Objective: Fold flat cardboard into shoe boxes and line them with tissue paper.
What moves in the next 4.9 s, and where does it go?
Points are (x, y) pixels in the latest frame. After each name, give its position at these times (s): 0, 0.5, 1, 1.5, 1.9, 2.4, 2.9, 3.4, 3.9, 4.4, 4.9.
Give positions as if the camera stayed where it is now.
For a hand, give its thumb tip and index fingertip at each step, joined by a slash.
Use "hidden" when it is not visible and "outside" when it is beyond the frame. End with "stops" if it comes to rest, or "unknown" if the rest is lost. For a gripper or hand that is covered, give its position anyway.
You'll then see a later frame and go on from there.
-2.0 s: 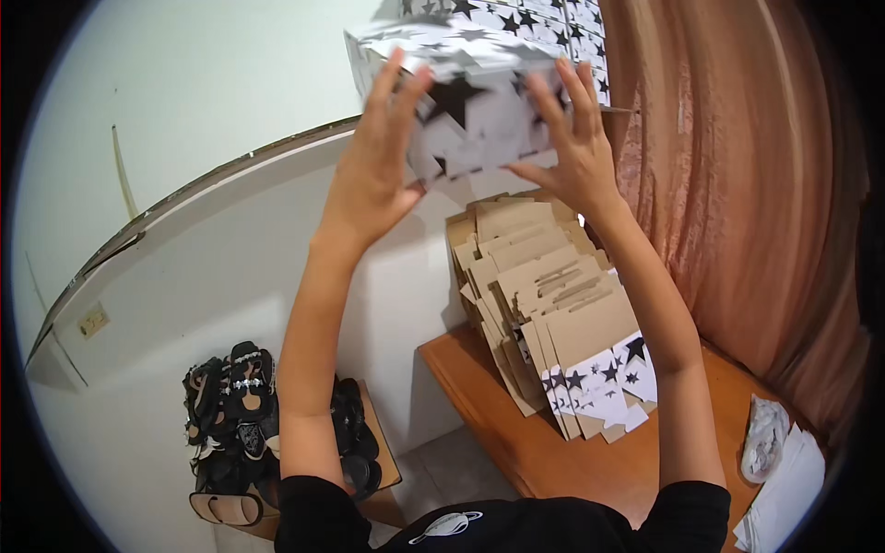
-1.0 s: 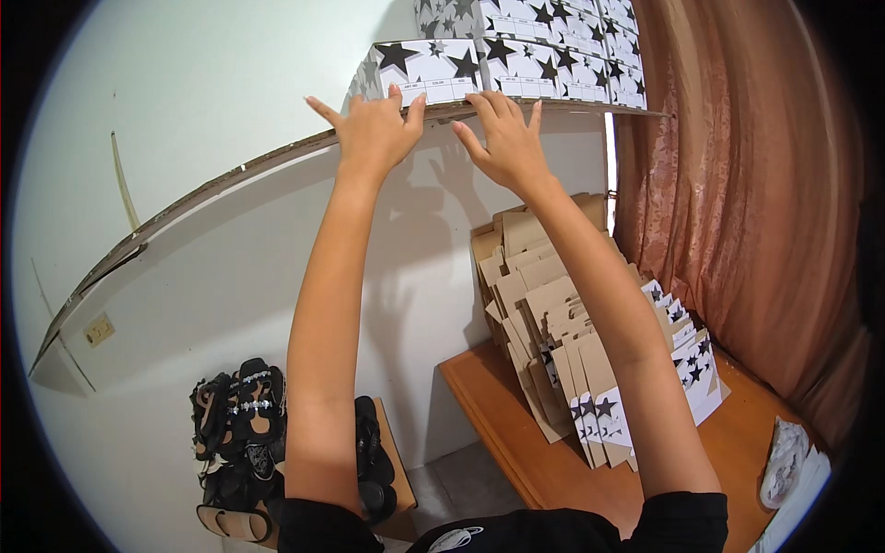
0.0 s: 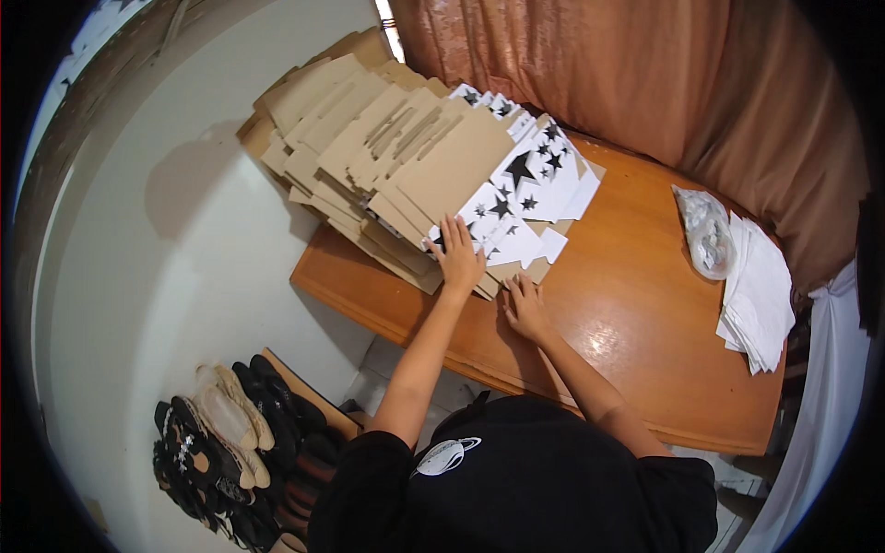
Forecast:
star-patterned foldable cardboard shoe box: (487, 196) (580, 258) (622, 279) (655, 291) (655, 300) (650, 289) (652, 312) stops
left hand: (479, 250)/(456, 219) (567, 322)/(559, 305) (576, 345)/(573, 314) (601, 362)/(593, 332) (608, 371)/(604, 339) (572, 288)/(577, 253) (581, 310)/(597, 279) (573, 315)/(586, 279) (578, 305)/(582, 280) (559, 301)/(560, 271) (580, 312)/(573, 277)
right hand: (508, 309)/(510, 280) (557, 301)/(584, 282) (600, 326)/(627, 299) (649, 352)/(661, 322) (665, 366)/(680, 351) (673, 331)/(687, 316) (664, 360)/(678, 339) (687, 358)/(705, 342) (687, 346)/(701, 322) (680, 335)/(690, 318) (681, 347)/(693, 322)

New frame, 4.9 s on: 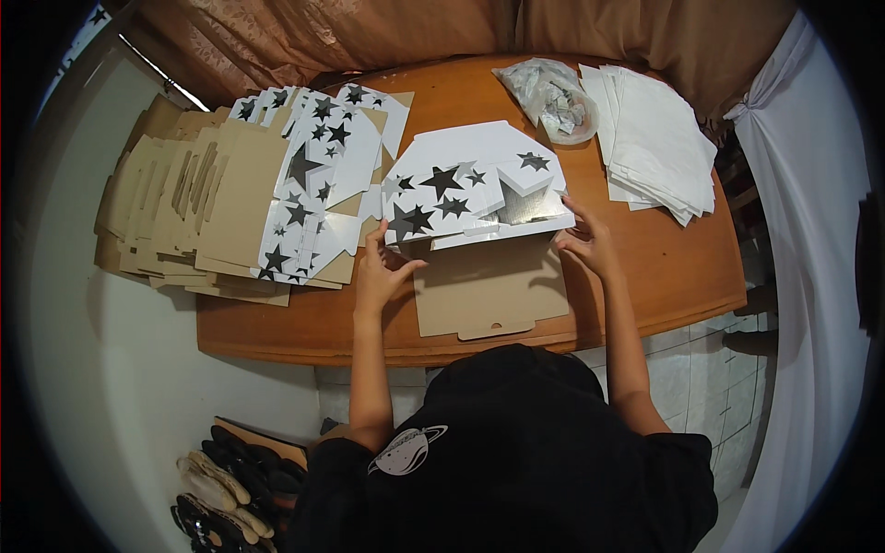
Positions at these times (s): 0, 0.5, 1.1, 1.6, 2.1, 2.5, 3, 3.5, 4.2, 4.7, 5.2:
star-patterned foldable cardboard shoe box: (478, 214) (480, 212) (471, 203) (477, 229) (478, 236) (478, 250) (473, 248) (464, 253) (472, 257) stops
left hand: (414, 256)/(387, 225) (405, 238)/(387, 224) (404, 245)/(380, 230) (419, 296)/(385, 286) (396, 289)/(389, 274) (424, 312)/(392, 266) (429, 313)/(373, 267) (431, 308)/(356, 275) (411, 274)/(373, 238) (393, 223)/(379, 233) (437, 258)/(423, 233)
right hand: (563, 236)/(563, 203) (563, 219)/(566, 198) (555, 230)/(559, 210) (551, 277)/(574, 245) (563, 274)/(569, 251) (555, 292)/(559, 258) (576, 226)/(618, 170) (520, 203)/(516, 174) (516, 251)/(507, 217) stops

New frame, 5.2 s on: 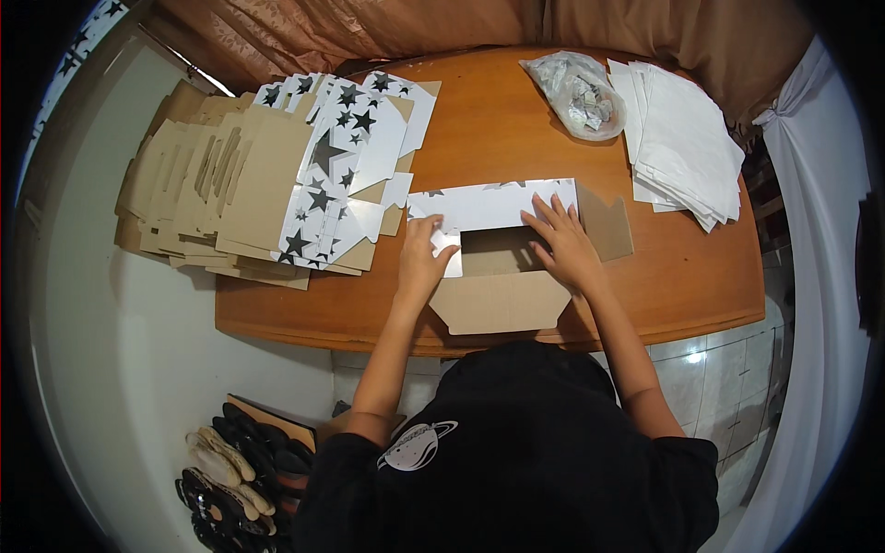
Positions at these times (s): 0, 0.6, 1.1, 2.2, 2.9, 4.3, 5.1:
star-patterned foldable cardboard shoe box: (495, 249) (499, 248) (501, 244) (501, 250) (496, 234) (497, 232) (502, 229)
left hand: (457, 250)/(443, 223) (496, 249)/(485, 223) (537, 282)/(518, 223) (460, 328)/(439, 274) (441, 266)/(421, 242) (481, 252)/(471, 229) (534, 249)/(497, 192)
right hand: (536, 245)/(527, 217) (566, 291)/(564, 275) (528, 290)/(544, 244) (557, 327)/(560, 265) (558, 246)/(585, 211) (550, 248)/(569, 220) (601, 199)/(624, 183)

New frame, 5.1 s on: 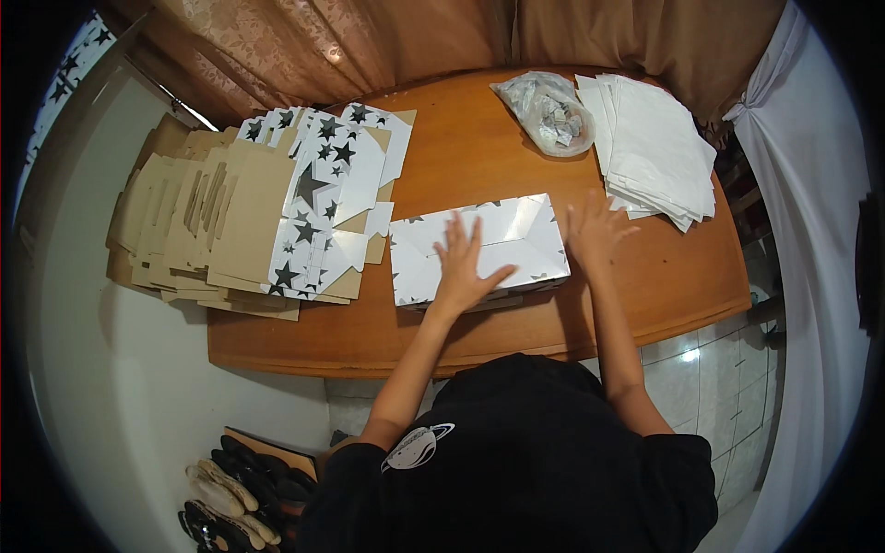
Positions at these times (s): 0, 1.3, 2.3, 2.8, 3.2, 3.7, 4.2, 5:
star-patterned foldable cardboard shoe box: (480, 250) (483, 229) (495, 222) stops
white tissue paper sheet: (661, 147) (661, 147) (661, 147) (661, 147) (661, 147) (658, 142) (555, 185) (481, 200)
left hand: (511, 266)/(472, 215) (412, 235)/(394, 194) (484, 229)/(467, 205) (603, 205)/(607, 179) (606, 204)/(612, 188) (616, 192)/(624, 174) (500, 220)/(515, 195) (481, 218)/(471, 186)
right hand: (574, 212)/(595, 194) (516, 290)/(535, 255) (535, 282)/(536, 254) (631, 208)/(634, 195) (635, 196)/(643, 182) (652, 201)/(654, 179) (582, 275)/(567, 242) (491, 297)/(482, 269)

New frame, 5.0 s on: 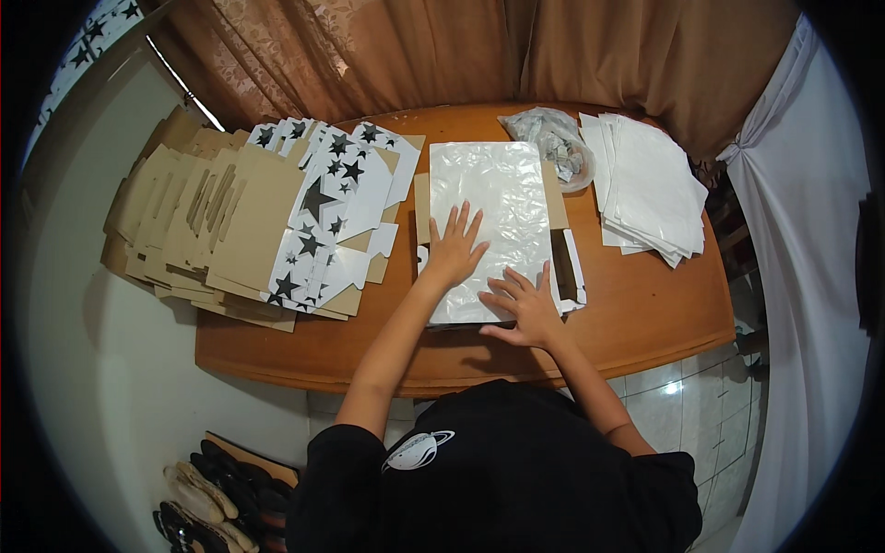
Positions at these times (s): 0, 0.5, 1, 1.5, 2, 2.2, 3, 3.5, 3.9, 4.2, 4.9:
white tissue paper sheet: (488, 228) (497, 242) (494, 241) (496, 244) (499, 258) (498, 260) (494, 249) stops
left hand: (485, 246)/(478, 213) (498, 263)/(488, 226) (485, 291)/(496, 254) (479, 323)/(496, 296) (476, 338)/(493, 299) (470, 340)/(491, 304) (479, 264)/(480, 233) (539, 214)/(540, 193) (558, 193)/(557, 183) (555, 193)/(553, 184) (534, 204)/(532, 204)
right hand: (492, 321)/(485, 294) (522, 264)/(514, 220) (532, 266)/(516, 223) (517, 302)/(489, 272) (538, 330)/(501, 281) (540, 330)/(500, 284) (530, 269)/(523, 232) (555, 202)/(555, 181) (567, 185)/(564, 181) (559, 182)/(558, 175) (540, 205)/(543, 192)

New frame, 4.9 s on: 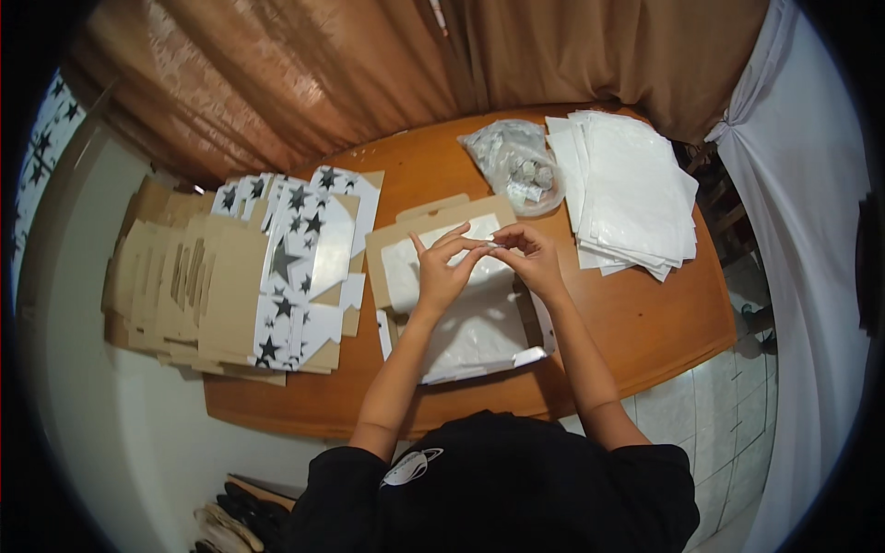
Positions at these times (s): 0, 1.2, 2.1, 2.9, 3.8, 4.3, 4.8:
star-patterned foldable cardboard shoe box: (456, 293) (456, 293) (456, 293) (454, 304) (452, 311) (454, 309) (456, 346)
white tissue paper sheet: (459, 297) (459, 290) (465, 318) (468, 336) (462, 345) (462, 344) hidden
small silica gel packet: (491, 245) (427, 334) hidden hidden hidden hidden hidden
left hand: (487, 252)/(485, 251) (383, 279)/(374, 269) (394, 317)/(409, 314) (442, 359)/(429, 328) (462, 379)/(459, 368) (380, 305)/(364, 288) (367, 348)/(396, 340)
right hand: (494, 251)/(497, 235) (518, 241)/(523, 231) (534, 292)/(521, 295) (521, 321)/(532, 290) (497, 354)/(502, 345) (528, 281)/(535, 257) (557, 323)/(524, 323)

